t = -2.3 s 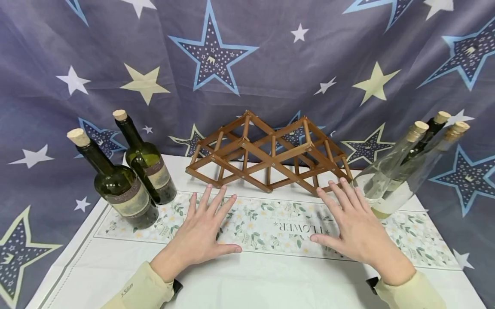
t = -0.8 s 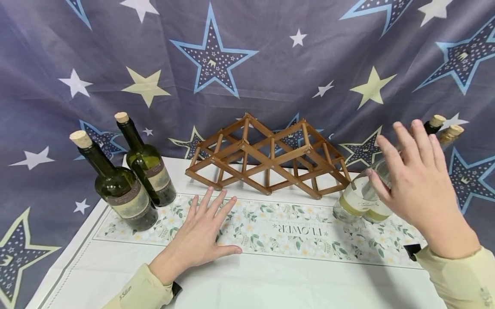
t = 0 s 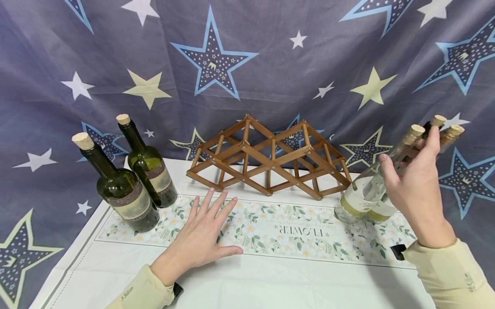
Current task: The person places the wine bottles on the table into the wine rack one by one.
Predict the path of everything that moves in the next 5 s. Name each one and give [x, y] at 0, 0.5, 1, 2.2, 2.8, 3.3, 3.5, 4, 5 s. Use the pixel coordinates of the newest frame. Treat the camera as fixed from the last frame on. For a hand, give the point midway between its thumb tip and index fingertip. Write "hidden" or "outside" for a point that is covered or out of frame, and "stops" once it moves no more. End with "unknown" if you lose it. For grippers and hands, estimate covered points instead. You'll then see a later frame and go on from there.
clear glass bottle with cork and white-yellow label: [375, 179] [374, 179] [375, 179] [362, 186] [345, 191] [321, 199] [311, 202] [296, 206] [281, 212]
right hand: [399, 141] [381, 155] [382, 156] [377, 163] [365, 168] [347, 176] [340, 180] [327, 187] [312, 195]

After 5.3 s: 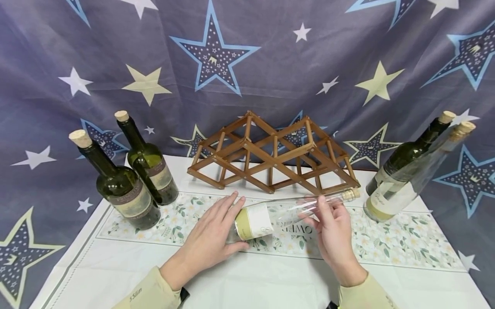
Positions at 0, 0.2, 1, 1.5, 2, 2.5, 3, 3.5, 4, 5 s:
clear glass bottle with cork and white-yellow label: [281, 215] [280, 215] [276, 213] [274, 211] [273, 208] [277, 207] [279, 211] [280, 213] [281, 214] [288, 210]
left hand: [240, 221] [240, 221] [237, 219] [233, 216] [232, 212] [236, 208] [237, 210] [239, 211] [239, 212] [240, 205]
right hand: [311, 196] [310, 197] [306, 197] [300, 203] [298, 219] [299, 205] [294, 209] [294, 211] [294, 212] [301, 209]

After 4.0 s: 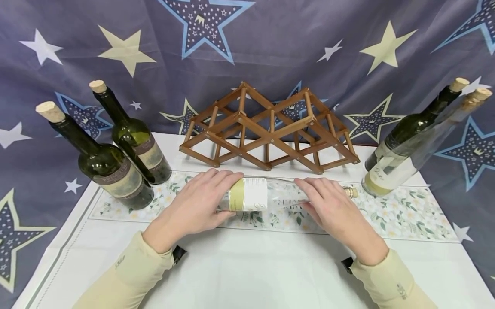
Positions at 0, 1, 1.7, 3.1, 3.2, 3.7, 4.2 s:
clear glass bottle with cork and white-yellow label: [277, 194] [284, 191] [299, 189] [347, 194] [350, 195] [361, 199] [366, 199]
left hand: [234, 193] [234, 186] [230, 183] [221, 196] [221, 197] unknown
right hand: [291, 192] [299, 189] [314, 192] [360, 205] [362, 206] [372, 210] [376, 210]

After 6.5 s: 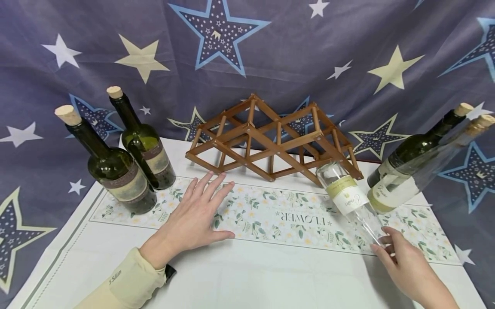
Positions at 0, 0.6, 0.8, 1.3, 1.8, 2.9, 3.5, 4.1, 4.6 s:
clear glass bottle with cork and white-yellow label: [360, 215] [351, 215] [347, 213] [341, 209] [339, 207] [335, 197] [332, 190] [331, 184] [329, 181]
right hand: [369, 234] [352, 234] [346, 232] [341, 228] [336, 226] [330, 211] [328, 201] [327, 191] [326, 187]

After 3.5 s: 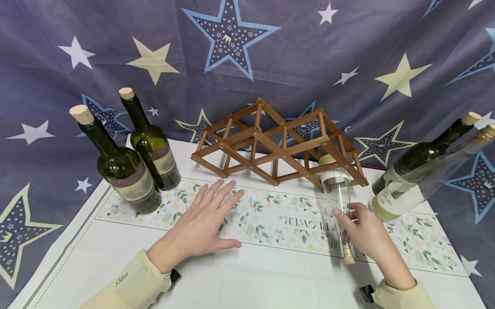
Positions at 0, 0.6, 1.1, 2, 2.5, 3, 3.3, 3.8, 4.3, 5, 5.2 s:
clear glass bottle with cork and white-yellow label: [337, 195] [337, 189] [336, 186] stops
right hand: [333, 206] [332, 196] [331, 192] [330, 189] [330, 189] [331, 190] [335, 189] [354, 187] [384, 180] [437, 171] [429, 174]

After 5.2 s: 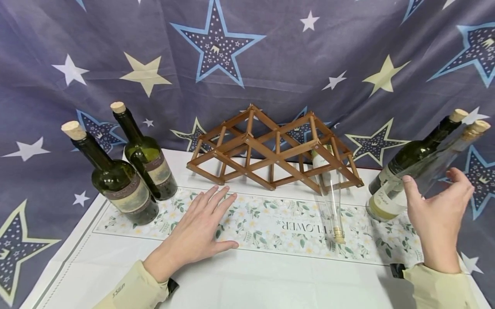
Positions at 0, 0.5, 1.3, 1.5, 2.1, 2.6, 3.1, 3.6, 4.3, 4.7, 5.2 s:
tall clear glass bottle with cork and white-yellow label: [416, 176] [416, 177] [417, 175] [421, 173] [421, 173] [418, 175] [402, 178] [376, 182] [352, 189] [338, 195] [321, 203]
right hand: [422, 172] [408, 177] [409, 177] [410, 176] [412, 172] [412, 171] [394, 175] [367, 181] [336, 190] [323, 196] [308, 204]

